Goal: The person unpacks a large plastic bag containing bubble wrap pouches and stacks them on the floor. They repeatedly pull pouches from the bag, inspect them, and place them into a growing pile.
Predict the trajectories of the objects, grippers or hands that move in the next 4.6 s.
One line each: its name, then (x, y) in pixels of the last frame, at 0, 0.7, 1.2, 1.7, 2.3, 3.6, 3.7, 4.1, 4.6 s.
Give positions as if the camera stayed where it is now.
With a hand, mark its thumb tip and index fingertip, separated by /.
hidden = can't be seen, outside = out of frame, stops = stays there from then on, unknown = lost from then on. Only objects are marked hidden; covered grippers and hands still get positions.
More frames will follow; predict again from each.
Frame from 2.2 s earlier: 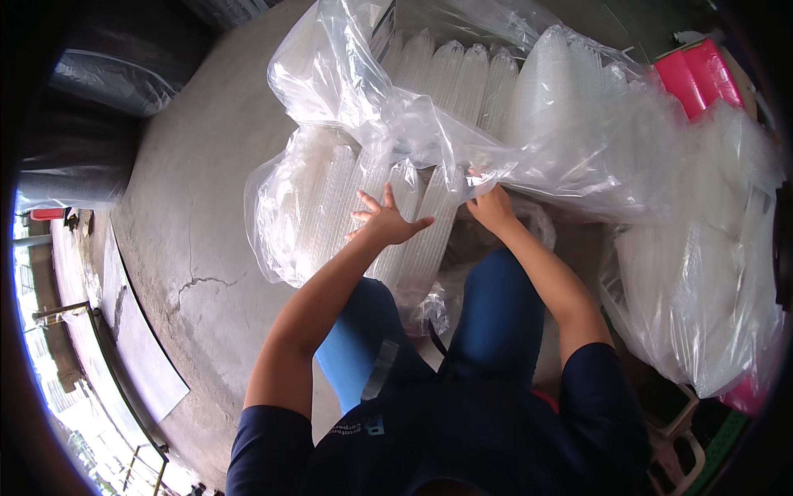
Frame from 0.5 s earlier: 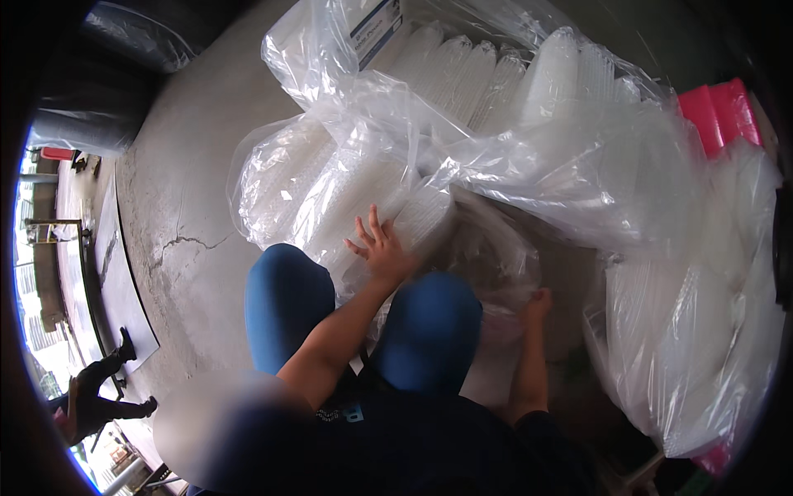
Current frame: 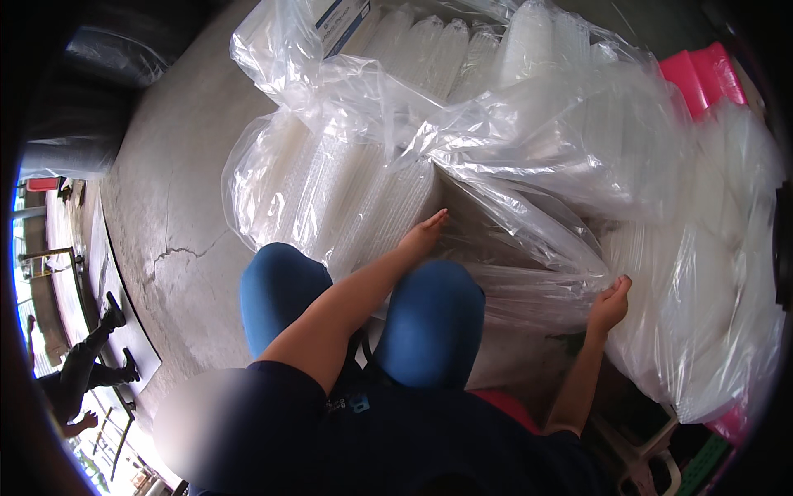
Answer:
large clear plastic bag: (396, 217) (409, 230) (398, 235) (395, 234) (377, 210) stops
pack of bubble wrap pouches: (525, 50) hidden hidden hidden (532, 49) (577, 286) (550, 326) (474, 242) (444, 236)
left hand: (423, 237)/(440, 222) (425, 229)/(425, 218) (431, 208)/(436, 207) (412, 235)/(423, 226) (520, 179)/(522, 127) (430, 210)/(440, 150) (431, 207)/(440, 151) (460, 160)/(463, 129) (319, 43)/(296, 13)
right hand: (617, 290)/(621, 278) (484, 269)/(484, 253) (519, 321)/(530, 314) (535, 328)/(564, 308) (534, 23)/(555, 24) (590, 335)/(588, 344) (576, 349)/(572, 354) (475, 234)/(463, 234) (445, 223)/(427, 215)

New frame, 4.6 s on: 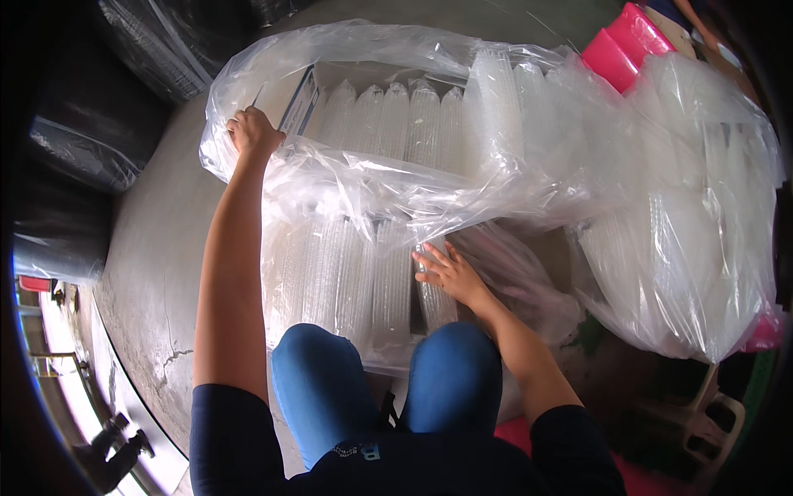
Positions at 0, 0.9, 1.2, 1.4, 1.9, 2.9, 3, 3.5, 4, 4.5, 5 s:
large clear plastic bag: (390, 285) (390, 285) (390, 285) (390, 285) (422, 283) (406, 285) (409, 289) (392, 297) (392, 297) (378, 318) (377, 278)
large clear plastic bag: (415, 136) (415, 136) (415, 136) (415, 136) (415, 136) (415, 136) (415, 136) (415, 136) (415, 136) (440, 183) (448, 154)
pack of bubble wrap pouches: (436, 288) (429, 270) (432, 271) (412, 282) stops
pack of bubble wrap pouches: (287, 105) (551, 307) (475, 288) (459, 281) (436, 284) (450, 278) stops
pack of bubble wrap pouches: hidden hidden hidden hidden (288, 122) (311, 130) (303, 127) (319, 120) (432, 192) (658, 348) (540, 349)
left hand: (281, 135)/(255, 108) (436, 331)/(452, 320) (434, 323)/(446, 311) (478, 316)/(483, 304) (453, 322)/(449, 307) (287, 178)/(275, 140) (276, 156)/(267, 136) (278, 172)/(264, 170) (326, 228)/(284, 249) (473, 328)/(480, 321) (367, 108)/(356, 103)
right hand: (434, 276)/(417, 273) (596, 349)/(610, 326) (467, 325)/(488, 313) (456, 324)/(462, 305) (563, 293)/(563, 273) (574, 341)/(571, 315) (576, 347)/(578, 320) (562, 306)/(569, 279) (511, 255)/(566, 194) (656, 398)/(673, 372) (561, 356)/(569, 319)

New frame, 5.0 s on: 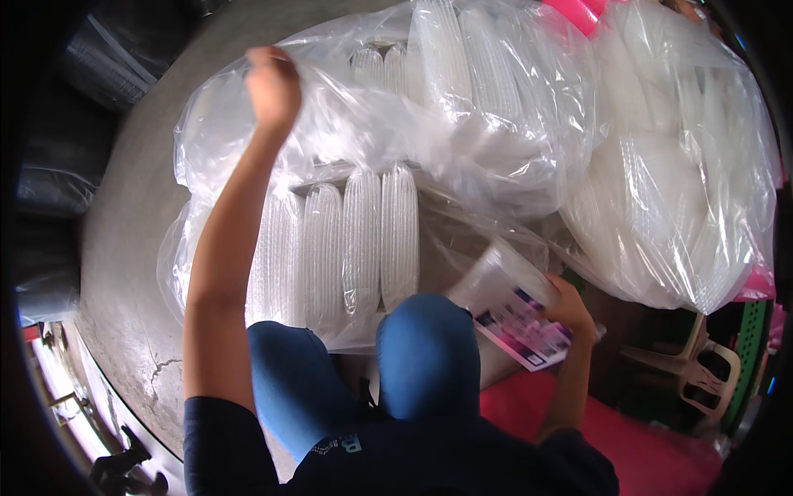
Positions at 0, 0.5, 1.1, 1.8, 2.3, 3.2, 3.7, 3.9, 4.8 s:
large clear plastic bag: (347, 260) (347, 260) (347, 260) (347, 260) (347, 260) (347, 260) (347, 260) (347, 260) (463, 251)
large clear plastic bag: (390, 112) (403, 103) (403, 103) (403, 103) (403, 103) (403, 103) (390, 117) (391, 113) (369, 112)
pack of bubble wrap pouches: (514, 306) (444, 243) (434, 239) (434, 239) (434, 239) (434, 239) (434, 239) (434, 239) hidden
pack of bubble wrap pouches: (442, 68) (442, 68) (412, 34) hidden hidden hidden hidden hidden hidden
pack of bubble wrap pouches: (491, 72) (491, 72) (491, 72) (491, 72) (491, 72) (453, 139) (583, 325) (539, 303) (441, 245)
left hand: (291, 74)/(280, 71) (412, 285)/(420, 267) (433, 283)/(454, 267) (425, 273)/(440, 256) (422, 273)/(435, 256) (396, 195)/(385, 118) (367, 136)/(382, 117) (333, 66)/(315, 53) (457, 280)/(453, 274)
right hand: (539, 311)/(541, 271) (418, 237)/(441, 221) (424, 103)/(442, 51) unknown

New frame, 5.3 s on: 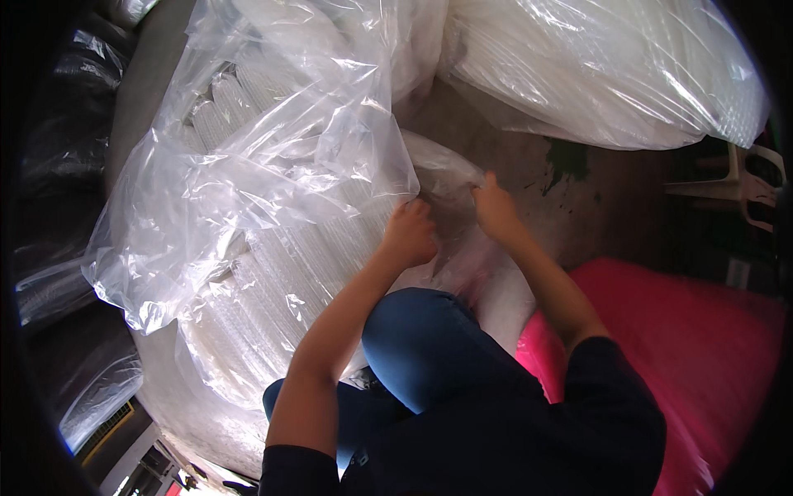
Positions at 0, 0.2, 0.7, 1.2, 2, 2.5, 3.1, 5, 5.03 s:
large clear plastic bag: (328, 273) (328, 270) (325, 269) (327, 277) (328, 257) (317, 276) (321, 266) (344, 258) (343, 260)
pack of bubble wrap pouches: (390, 217) (397, 214) (387, 211) (395, 234) hidden hidden hidden hidden hidden
left hand: (433, 237)/(425, 232) (437, 251)/(434, 242) (435, 259)/(433, 257) (422, 250)/(416, 223) (218, 362)/(186, 364) (206, 379)/(194, 375) (234, 363)/(230, 336) (253, 361)/(219, 357) (254, 364)/(222, 360)
right hand: (487, 191)/(482, 188) (480, 149)/(474, 141) (447, 135)/(462, 137) (455, 166)/(459, 173) (451, 190)/(461, 165) (458, 112)/(463, 98) (434, 140)/(442, 119) (417, 206)/(448, 187) (415, 215)/(446, 194)

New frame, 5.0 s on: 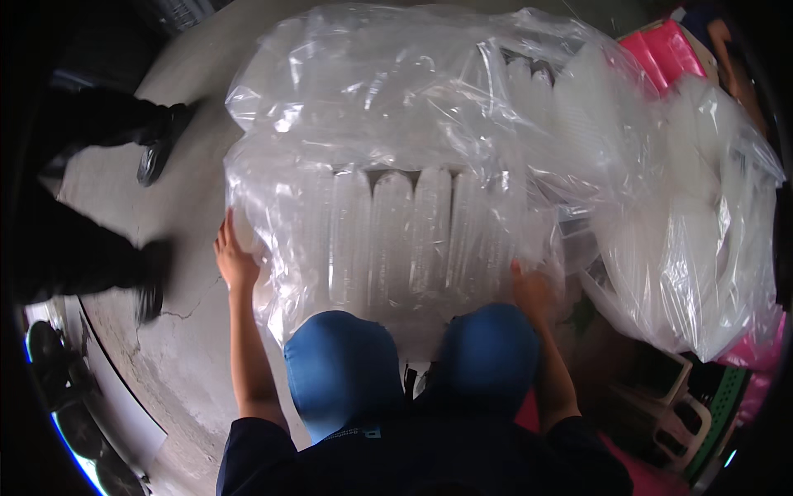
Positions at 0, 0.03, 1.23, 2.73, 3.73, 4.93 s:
large clear plastic bag: (390, 242) (386, 242) (392, 249) (358, 260) (382, 252) (383, 254)
pack of bubble wrap pouches: (589, 105) (589, 105) (589, 105) (624, 195) (530, 260) (549, 259)
left hand: (249, 245)/(227, 207) (247, 249)/(227, 212) (517, 284)/(518, 269) (657, 231)/(624, 203) (542, 275)/(505, 255) (512, 297)/(515, 283)
right hand: (517, 263)/(534, 268) (512, 266)/(530, 271) (602, 256)/(611, 249) (622, 264)/(642, 263) (554, 285)/(554, 287) (536, 295)/(559, 278)

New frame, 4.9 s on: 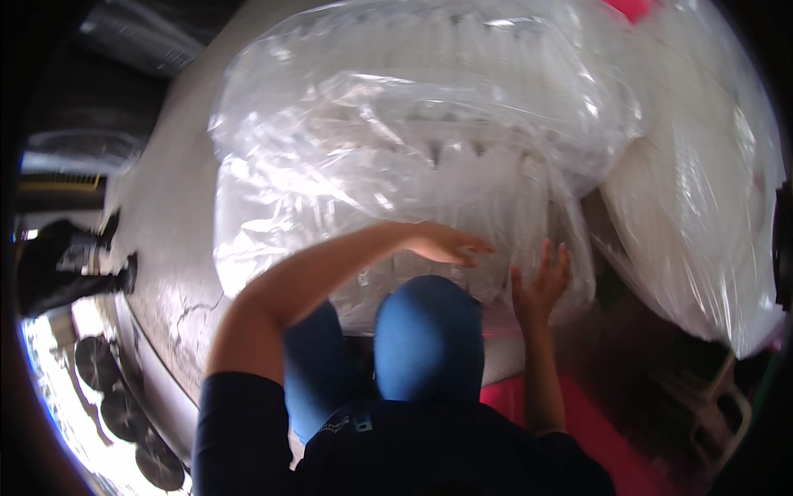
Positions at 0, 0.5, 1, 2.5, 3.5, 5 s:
pack of bubble wrap pouches: hidden hidden hidden hidden (580, 60) (627, 334)
left hand: (474, 269)/(488, 253) (250, 230)/(229, 232) (263, 227)/(243, 217) (471, 269)/(466, 245) (501, 274)/(526, 250) (513, 247)/(517, 235)
right hand: (518, 266)/(545, 244) (501, 265)/(525, 239) (508, 262)/(528, 239) (505, 265)/(525, 241) (576, 75)/(604, 71) (660, 361)/(651, 333)

